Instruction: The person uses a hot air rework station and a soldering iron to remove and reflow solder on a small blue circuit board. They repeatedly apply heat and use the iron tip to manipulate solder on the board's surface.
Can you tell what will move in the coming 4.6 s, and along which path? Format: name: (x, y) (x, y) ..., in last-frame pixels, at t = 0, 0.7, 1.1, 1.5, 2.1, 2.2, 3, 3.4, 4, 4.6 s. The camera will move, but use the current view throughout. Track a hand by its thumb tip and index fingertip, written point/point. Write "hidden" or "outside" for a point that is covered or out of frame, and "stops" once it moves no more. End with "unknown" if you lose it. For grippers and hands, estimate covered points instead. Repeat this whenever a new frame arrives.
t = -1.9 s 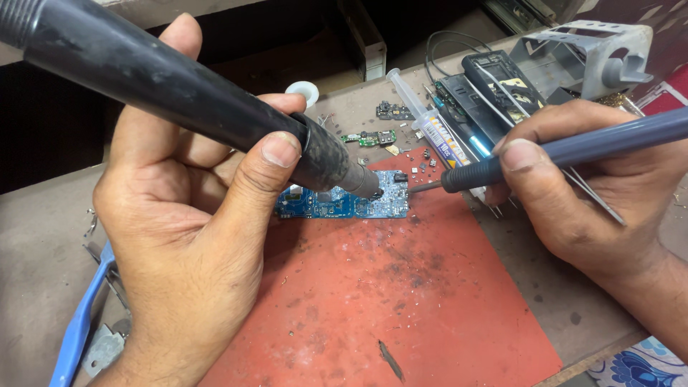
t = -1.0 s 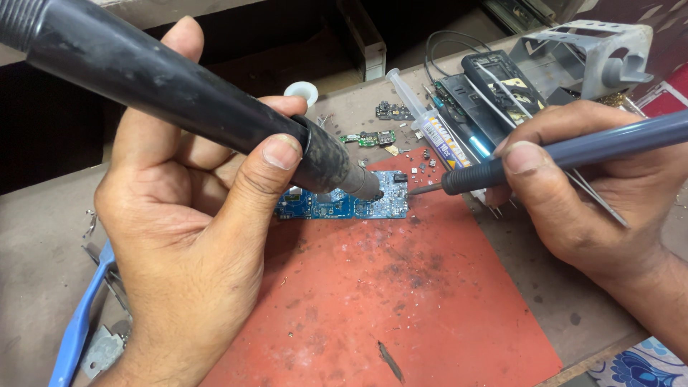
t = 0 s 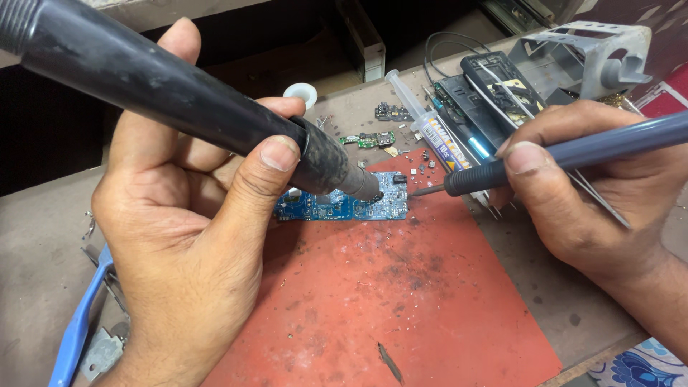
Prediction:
black hot air gun: (186, 99) (185, 100) (190, 102) (188, 102) (190, 103) (189, 103) (182, 104) (184, 105) (157, 100) (197, 113)
blue-grey soldering iron: (564, 156) (560, 158) (561, 159) (555, 169) (554, 168) (554, 167) (558, 168) (548, 170) (565, 158) (552, 171)
metal tweezers: (560, 161) (553, 160) (554, 159) (541, 159) (536, 168) (540, 161) (543, 161) (531, 164) (558, 155) (535, 168)
left hand: (279, 142)/(188, 38) (281, 141)/(183, 34) (279, 144)/(190, 41) (276, 144)/(188, 39) (275, 146)/(187, 40) (275, 146)/(188, 43) (270, 146)/(179, 45) (272, 144)/(180, 40) (253, 126)/(148, 34) (281, 152)/(196, 48)
right hand: (519, 145)/(516, 154) (515, 148)/(512, 156) (515, 150)/(513, 158) (507, 164)/(504, 166) (501, 164)/(498, 170) (503, 165)/(498, 168) (506, 162)/(502, 164) (498, 168)/(493, 163) (520, 149)/(516, 148) (498, 170)/(494, 168)

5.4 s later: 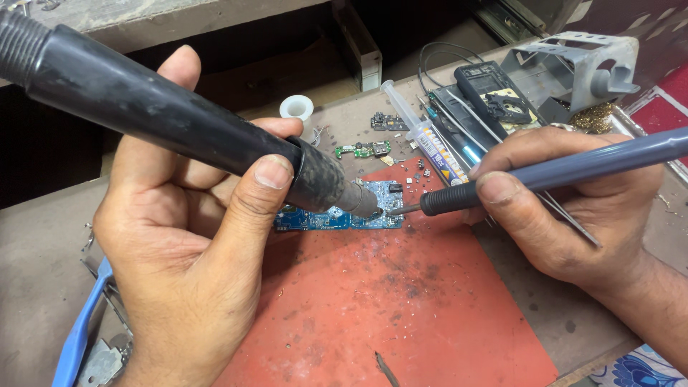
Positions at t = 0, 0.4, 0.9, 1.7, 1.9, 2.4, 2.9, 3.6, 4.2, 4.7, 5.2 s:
black hot air gun: (190, 124) (188, 124) (189, 127) (192, 128) (192, 128) (193, 128) (190, 127) (191, 129) (189, 128) (177, 120) (176, 116)

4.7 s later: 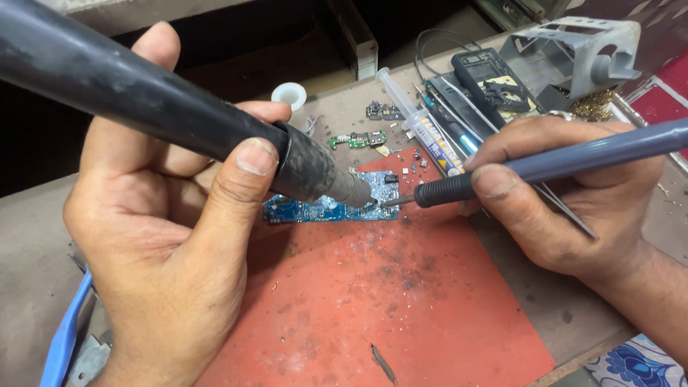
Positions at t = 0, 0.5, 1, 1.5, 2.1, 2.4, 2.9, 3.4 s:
black hot air gun: (165, 105) (164, 101) (164, 94) (166, 96) (165, 91) (168, 93) (118, 68) (112, 66)
blue-grey soldering iron: (540, 168) (542, 159) (536, 146) (534, 149) (541, 146) (543, 145) stops
metal tweezers: (522, 166) (523, 156) (516, 147) (516, 149) (521, 147) stops
left hand: (262, 143)/(167, 36) (257, 141)/(171, 38) (257, 133)/(169, 31) (260, 132)/(172, 33) (261, 136)/(176, 31) (264, 130)/(178, 22) (212, 104)/(122, 11) (202, 99)/(112, 14)
right hand: (487, 167)/(484, 164) (490, 159)/(484, 161) (486, 146)/(480, 156) (486, 149)/(479, 156) (485, 145)/(480, 154) stops

